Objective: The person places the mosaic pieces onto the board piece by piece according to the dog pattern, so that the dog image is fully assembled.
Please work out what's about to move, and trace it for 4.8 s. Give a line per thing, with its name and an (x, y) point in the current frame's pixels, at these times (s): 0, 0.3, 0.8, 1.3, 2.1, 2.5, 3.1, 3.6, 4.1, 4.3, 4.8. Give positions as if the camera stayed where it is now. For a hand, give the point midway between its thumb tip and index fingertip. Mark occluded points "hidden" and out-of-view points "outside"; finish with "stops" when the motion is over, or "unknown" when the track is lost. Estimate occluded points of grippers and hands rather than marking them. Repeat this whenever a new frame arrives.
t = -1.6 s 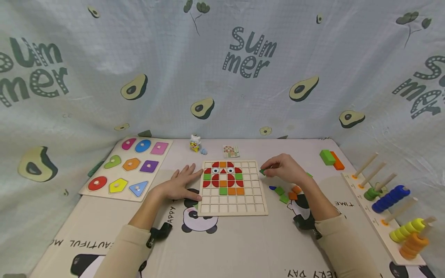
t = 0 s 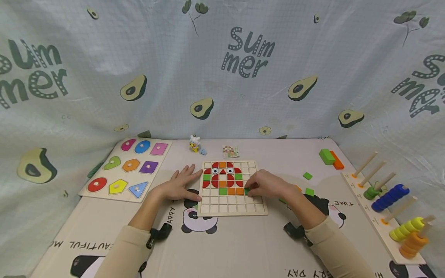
blue curved tile: (272, 188) (272, 188) (271, 187) (266, 183) (256, 191) stops
green square tile: (307, 176) (307, 176) (307, 176) (307, 176) (307, 176) (307, 176) (307, 175) (307, 174) (301, 175) (283, 173) (225, 199)
right hand: (244, 192) (256, 179) (267, 189) (262, 185) (252, 192) (251, 193) (269, 171) (299, 174) (295, 176) (278, 174) (222, 200)

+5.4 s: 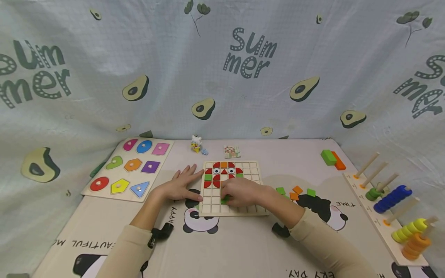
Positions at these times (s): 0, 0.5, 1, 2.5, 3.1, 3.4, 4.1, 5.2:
orange square tile: (298, 190) (298, 190) (298, 190) (298, 189) (236, 197) stops
right hand: (221, 204) (225, 197) (271, 180) (293, 189) (232, 195) (227, 199) (245, 187) (288, 197)

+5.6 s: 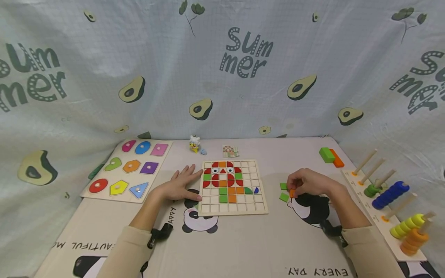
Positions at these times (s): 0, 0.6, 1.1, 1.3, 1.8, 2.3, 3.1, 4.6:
orange square tile: (293, 193) (261, 186) (241, 198) stops
green square tile: (284, 186) (284, 186) (284, 186) (284, 186) (284, 186) (284, 186) (283, 184) (249, 198)
right hand: (288, 193) (258, 186) (234, 197) (234, 197) (235, 198) (265, 176) (279, 186) (244, 198)

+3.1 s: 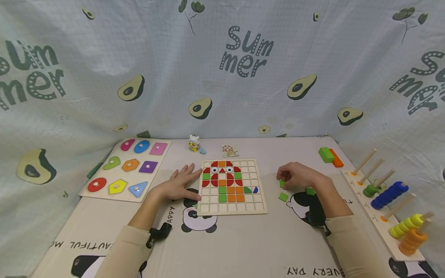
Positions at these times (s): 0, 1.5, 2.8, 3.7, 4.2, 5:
green square tile: (282, 184) (248, 198) stops
green square tile: (283, 197) (283, 197) (284, 197) (285, 192) (237, 190) (223, 207)
right hand: (278, 185) (244, 197) (279, 201) (279, 193) (233, 190) (216, 207)

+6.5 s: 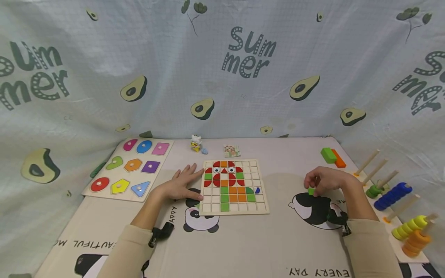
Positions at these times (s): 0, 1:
green square tile: (311, 191) (255, 194)
right hand: (307, 192) (253, 192)

